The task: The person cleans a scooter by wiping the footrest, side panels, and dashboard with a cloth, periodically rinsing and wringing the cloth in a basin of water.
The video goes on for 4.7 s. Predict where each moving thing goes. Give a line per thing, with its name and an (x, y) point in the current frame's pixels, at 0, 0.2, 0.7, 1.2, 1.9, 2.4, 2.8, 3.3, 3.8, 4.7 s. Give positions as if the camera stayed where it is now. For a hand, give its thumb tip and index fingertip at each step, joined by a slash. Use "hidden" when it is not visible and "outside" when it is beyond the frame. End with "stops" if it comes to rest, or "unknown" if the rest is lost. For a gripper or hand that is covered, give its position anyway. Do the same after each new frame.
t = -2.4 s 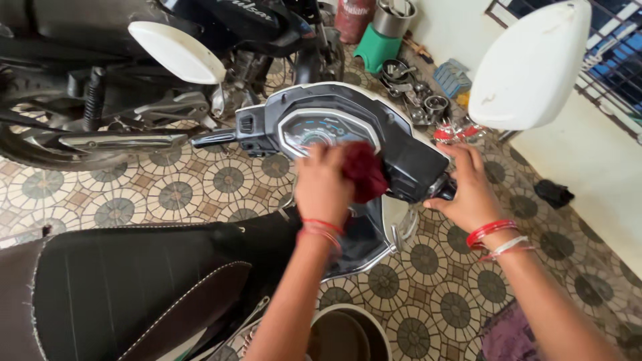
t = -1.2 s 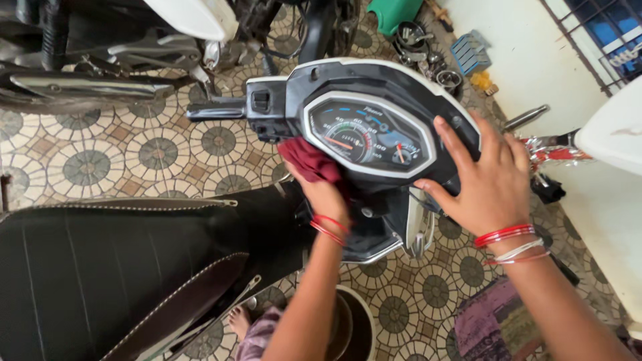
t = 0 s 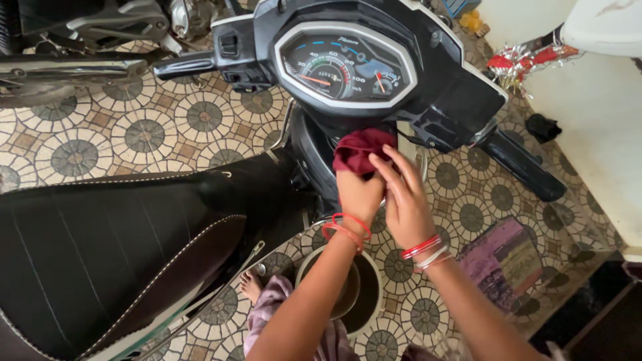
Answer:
maroon cleaning cloth: (363, 150) (381, 145) (373, 150) (285, 148) (362, 160) (356, 172) (367, 175) (310, 140) (283, 121) (342, 175)
left hand: (377, 160)/(375, 145) (381, 157)/(381, 141) (359, 174)/(362, 155) (301, 151)/(293, 143) (400, 156)/(395, 131) (396, 152)/(395, 125) (361, 177)/(366, 163) (320, 141)/(307, 124) (308, 98)/(313, 93) (391, 179)/(378, 152)
right hand: (382, 182)/(368, 155) (391, 182)/(397, 139) (369, 199)/(378, 160) (317, 212)/(315, 169) (413, 201)/(414, 158) (418, 212)/(421, 169) (403, 180)/(417, 139) (385, 144)/(394, 128) (384, 134)/(391, 133) (400, 144)/(400, 130)

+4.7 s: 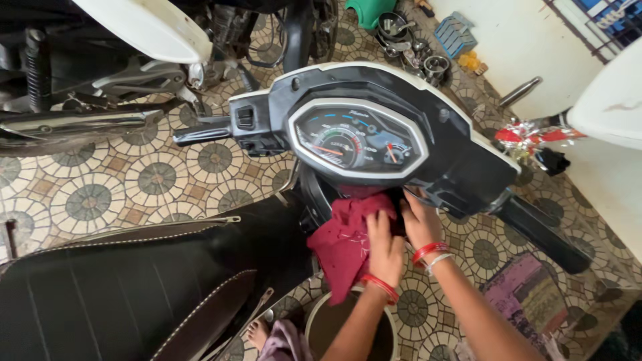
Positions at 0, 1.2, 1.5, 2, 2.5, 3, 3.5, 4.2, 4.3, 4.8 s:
maroon cleaning cloth: (349, 236) (355, 206) (351, 213) (357, 219) (365, 229) (358, 248) (427, 247) (422, 98) (408, 103) (324, 136)
left hand: (398, 239)/(383, 211) (388, 218)/(394, 189) (387, 226)/(388, 204) (382, 221)/(388, 203) (408, 225)/(405, 210) (409, 239)/(406, 232) (444, 260)/(437, 252) (452, 88)/(446, 35) (432, 89)/(434, 39) (307, 63)/(281, 33)
right hand: (404, 203)/(404, 188) (417, 189)/(416, 177) (413, 190)/(413, 183) (415, 193)/(415, 185) (421, 193)/(416, 185) (422, 194)/(417, 179) (389, 267)/(387, 237) (443, 94)/(461, 46) (437, 94)/(458, 48) (418, 95)/(437, 51)

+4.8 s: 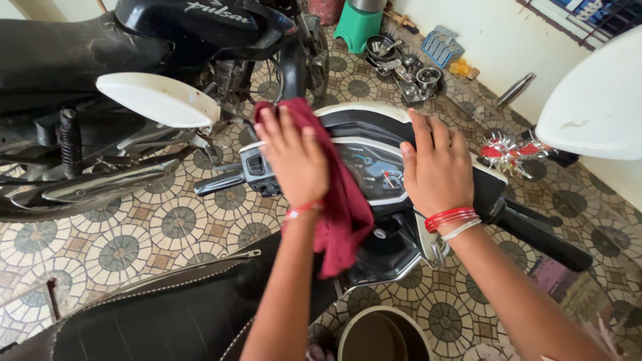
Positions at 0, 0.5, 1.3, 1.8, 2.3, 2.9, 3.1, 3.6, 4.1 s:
maroon cleaning cloth: (329, 186) (329, 180) (340, 195) (327, 176) (357, 208) (414, 178) (457, 191) (541, 231) (546, 229)
scooter handlebar with speedometer: (359, 170) (359, 170) (359, 170) (359, 170) (359, 170) (359, 144) (359, 160) (373, 171) (377, 176)
left hand: (307, 128)/(282, 106) (324, 135)/(309, 98) (399, 179)/(405, 149) (328, 150)/(320, 133) (410, 197)/(406, 170) (434, 198)/(435, 176) (475, 216)/(482, 194) (557, 257)/(563, 237) (558, 249)/(559, 227)
right hand: (404, 144)/(415, 109) (419, 141)/(424, 111) (416, 136)/(421, 106) (417, 139)/(418, 108) (417, 140)/(421, 108) (428, 165)/(429, 132) (470, 177)/(464, 144) (547, 254)/(546, 222) (551, 246)/(546, 227)

